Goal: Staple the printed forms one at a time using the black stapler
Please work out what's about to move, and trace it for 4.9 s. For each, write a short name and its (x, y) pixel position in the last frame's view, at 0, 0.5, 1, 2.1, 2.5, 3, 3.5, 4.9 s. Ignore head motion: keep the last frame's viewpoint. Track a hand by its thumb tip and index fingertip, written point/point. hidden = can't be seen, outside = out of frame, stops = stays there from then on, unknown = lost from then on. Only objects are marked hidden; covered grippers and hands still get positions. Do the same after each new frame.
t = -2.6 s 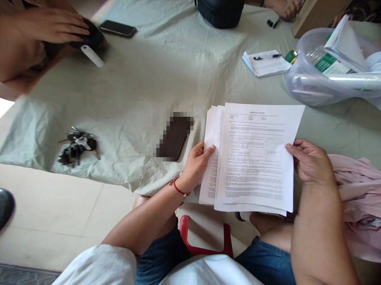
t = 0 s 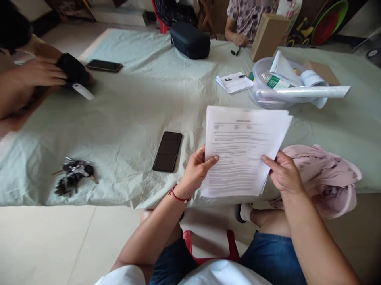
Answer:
stack of printed forms: (240, 152) (271, 160) (254, 130) (229, 176) (234, 178) (236, 186) (236, 185) (237, 178)
left hand: (223, 154)/(220, 147) (223, 164)/(221, 152) (230, 166)/(230, 163) (207, 148)/(208, 153) (217, 151)/(218, 158) (221, 152)/(218, 163) (220, 150)/(217, 162) (225, 155)/(216, 166)
right hand: (261, 155)/(261, 148) (258, 159)/(257, 152) (257, 150)/(258, 134) (254, 153)/(254, 151) (231, 139)/(224, 132) (226, 146)/(220, 147) (229, 148)/(228, 156) (234, 138)/(232, 145)

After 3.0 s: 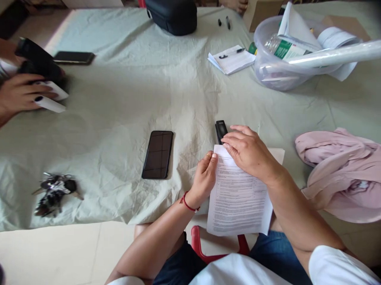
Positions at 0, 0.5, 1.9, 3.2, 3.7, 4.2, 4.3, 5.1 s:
stack of printed forms: (242, 192) (242, 191) (242, 183) (234, 177) (231, 169) (230, 158) (230, 158) (229, 161)
left hand: (219, 152)/(218, 164) (218, 149)/(216, 163) (224, 156)/(215, 168) (213, 149)/(207, 162) (200, 143)/(201, 153) (195, 143)/(197, 154) (196, 143)/(196, 156) (211, 150)/(214, 147)
right hand: (226, 143)/(219, 145) (230, 146)/(229, 154) (235, 132)/(233, 141) (252, 134)/(250, 139) (260, 120)/(261, 125) (248, 129)/(240, 128) (249, 131)/(239, 129) (245, 140)/(237, 134)

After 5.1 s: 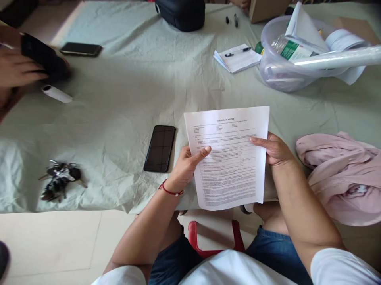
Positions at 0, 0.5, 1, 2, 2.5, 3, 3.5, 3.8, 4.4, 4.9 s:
stack of printed forms: (229, 158) (228, 159) (227, 160) (224, 158) (231, 109) (233, 116) (237, 128) (237, 150) (239, 180) (244, 181)
left hand: (213, 146)/(215, 144) (216, 150)/(214, 143) (208, 143)/(212, 142) (208, 142)/(207, 139) (201, 141)/(197, 132) (214, 156)/(205, 141) (216, 152)/(216, 141) (201, 139)/(204, 144) (218, 147)/(215, 157) (226, 152)/(222, 164)
right hand: (247, 138)/(239, 132) (247, 137)/(240, 131) (243, 139)/(235, 133) (248, 127)/(241, 126) (281, 123)/(288, 101) (276, 123)/(265, 116) unknown

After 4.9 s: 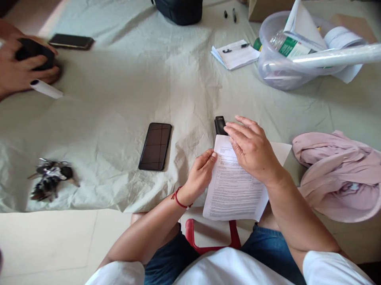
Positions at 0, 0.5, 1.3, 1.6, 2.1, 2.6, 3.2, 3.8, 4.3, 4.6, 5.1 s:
stack of printed forms: (239, 180) (237, 179) (238, 178) (233, 178) (236, 180) (253, 166) (262, 164) (251, 200) (248, 206) (247, 196) (248, 192)
left hand: (222, 151)/(218, 162) (215, 149)/(214, 160) (215, 148)/(214, 160) (209, 146)/(209, 156) (214, 149)/(217, 157) (235, 171)/(225, 178) (227, 198)/(216, 204) (220, 162)/(221, 173) (217, 165)/(215, 174) (215, 158)/(218, 162) (217, 158)/(219, 162)
right hand: (231, 139)/(219, 133) (230, 140)/(216, 131) (244, 137)/(239, 143) (242, 137)/(235, 140) (234, 138)/(231, 146) (270, 122)/(265, 128) (288, 125)/(285, 127) (240, 149)/(244, 157) (229, 155)/(238, 162) (232, 149)/(232, 156) (236, 144)/(233, 152)

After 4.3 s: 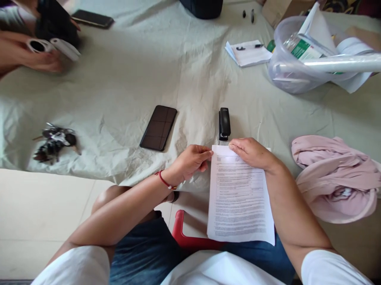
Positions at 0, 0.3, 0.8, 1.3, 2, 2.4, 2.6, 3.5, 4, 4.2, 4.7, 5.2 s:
stack of printed forms: (240, 195) (240, 186) (242, 183) (239, 179) (241, 179) (241, 181) (240, 182) (239, 178) (239, 177) (238, 176) (237, 177) (233, 177)
left hand: (216, 152)/(213, 160) (215, 147)/(217, 150) (216, 147)/(218, 150) (216, 143)/(214, 149) (223, 137)/(217, 141) (217, 143)/(214, 139) (215, 145)/(209, 137) (214, 142)/(216, 144) (214, 145)/(214, 151) (213, 145)/(213, 151) (213, 145)/(212, 151) (211, 145)/(208, 152)
right hand: (229, 145)/(236, 153) (232, 140)/(231, 148) (237, 137)/(233, 145) (233, 137)/(234, 146) (234, 138)/(233, 145) (233, 139)/(233, 146) (233, 139)/(233, 147) (235, 133)/(234, 141) (232, 134)/(224, 121) (225, 135)/(217, 123) (225, 135)/(218, 123) (232, 136)/(217, 127)

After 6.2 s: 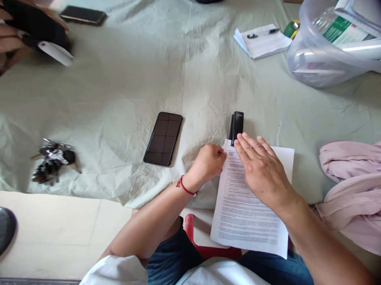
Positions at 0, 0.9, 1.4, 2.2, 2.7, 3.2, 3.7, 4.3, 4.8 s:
stack of printed forms: (253, 198) (250, 201) (251, 194) (245, 144) (245, 134) (245, 138) (239, 140) (237, 139) (242, 139)
single printed form: hidden hidden hidden hidden hidden (255, 135) (303, 121) (260, 131) (264, 138)
left hand: (223, 155)/(222, 164) (223, 159)/(221, 167) (237, 166)/(229, 173) (211, 120)/(207, 126) (225, 141)/(225, 134) (217, 130)/(216, 133) (218, 132)/(218, 134) (219, 130)/(216, 133) (216, 131)/(212, 132)
right hand: (247, 156)/(231, 142) (255, 150)/(237, 141) (262, 170)/(254, 164) (269, 130)/(270, 126) (266, 131)/(271, 127) (274, 140)/(275, 135) (321, 131)/(327, 126) (280, 135)/(281, 131) (276, 138)/(281, 131)

